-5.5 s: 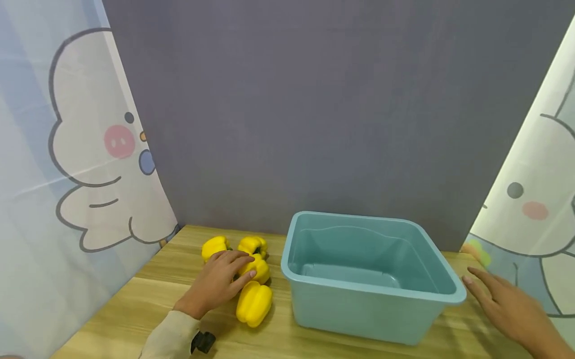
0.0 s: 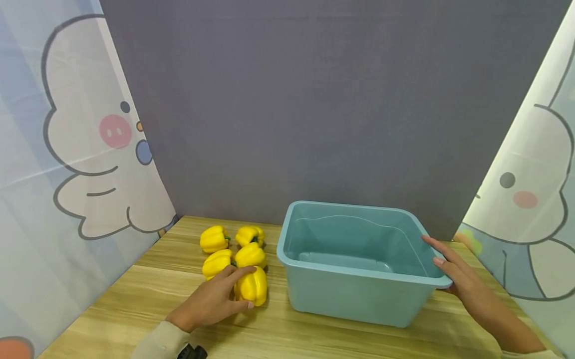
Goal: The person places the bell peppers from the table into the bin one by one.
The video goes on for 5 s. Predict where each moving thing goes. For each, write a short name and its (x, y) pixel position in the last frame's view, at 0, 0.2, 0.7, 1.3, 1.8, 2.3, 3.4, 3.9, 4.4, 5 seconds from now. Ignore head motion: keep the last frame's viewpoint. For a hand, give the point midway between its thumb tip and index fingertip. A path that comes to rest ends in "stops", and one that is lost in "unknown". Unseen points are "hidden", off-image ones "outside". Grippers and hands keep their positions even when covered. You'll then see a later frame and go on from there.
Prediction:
yellow bell pepper: (252, 286) (253, 285) (252, 286) (253, 286) (252, 285) (250, 282) (252, 268) (255, 260) (255, 247) (251, 237)
left hand: (252, 293) (252, 292) (250, 292) (251, 293) (252, 291) (250, 281) (249, 262) (248, 252) (245, 240) (240, 232)

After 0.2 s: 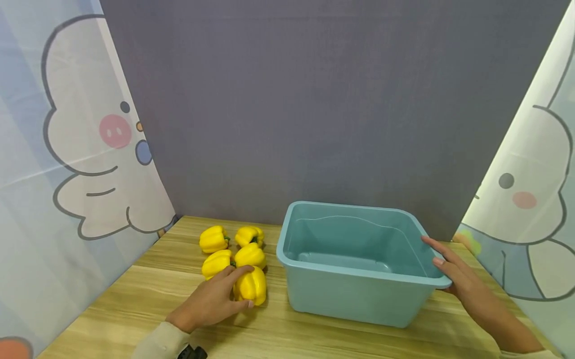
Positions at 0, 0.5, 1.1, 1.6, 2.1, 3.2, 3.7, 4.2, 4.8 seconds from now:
yellow bell pepper: (252, 285) (252, 286) (252, 286) (252, 285) (250, 282) (252, 268) (254, 260) (255, 248) (251, 237)
left hand: (251, 292) (250, 293) (251, 293) (251, 291) (249, 281) (249, 262) (248, 252) (245, 240) (240, 232)

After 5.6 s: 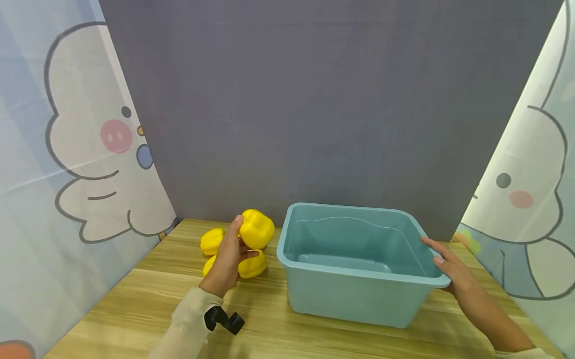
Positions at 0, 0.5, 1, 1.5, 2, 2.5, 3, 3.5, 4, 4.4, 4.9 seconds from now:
yellow bell pepper: (256, 229) (259, 223) (264, 217) (279, 218) (290, 219) (294, 219) (299, 218) (311, 208) (319, 204) (323, 204) (331, 204)
left hand: (244, 222) (248, 215) (253, 208) (271, 210) (287, 210) (294, 209) (302, 209) (313, 200) (322, 196) (326, 195) (336, 197)

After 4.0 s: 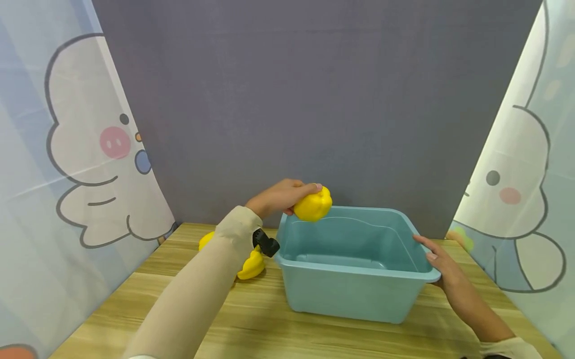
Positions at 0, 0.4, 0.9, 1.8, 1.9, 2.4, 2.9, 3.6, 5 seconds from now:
yellow bell pepper: (313, 204) (317, 204) (325, 204) (333, 208) (334, 211) (336, 215) (344, 220) (365, 231) (372, 242)
left hand: (315, 197) (320, 196) (329, 197) (338, 203) (340, 204) (343, 211) (354, 217) (376, 229) (383, 239)

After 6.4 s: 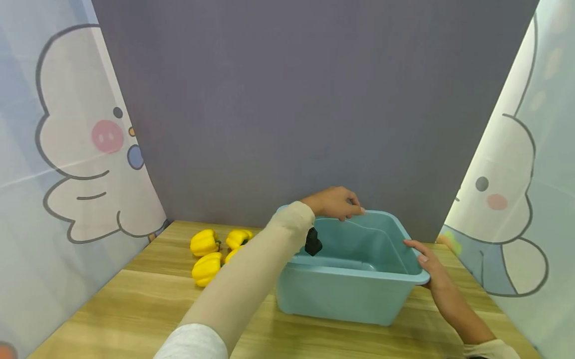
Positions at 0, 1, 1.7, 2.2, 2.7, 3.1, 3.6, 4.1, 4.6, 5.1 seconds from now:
left hand: (364, 216) (269, 222) (235, 243) (218, 251) (206, 258) (203, 263) (205, 264) stops

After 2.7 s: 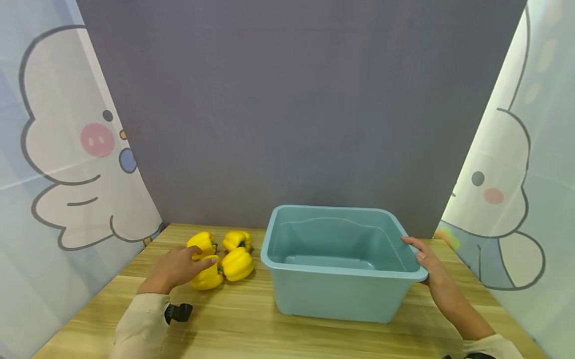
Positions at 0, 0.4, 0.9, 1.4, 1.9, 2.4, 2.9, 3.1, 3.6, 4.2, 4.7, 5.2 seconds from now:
yellow bell pepper: (208, 275) (208, 275) (208, 274) (208, 272) (210, 273) (210, 271) (208, 263) (210, 257) (214, 246) (218, 244) stops
left hand: (202, 262) (199, 266) (201, 267) (205, 266) (206, 268) (204, 265) (201, 257) (201, 251) (204, 237) (208, 236) (211, 236) (215, 235)

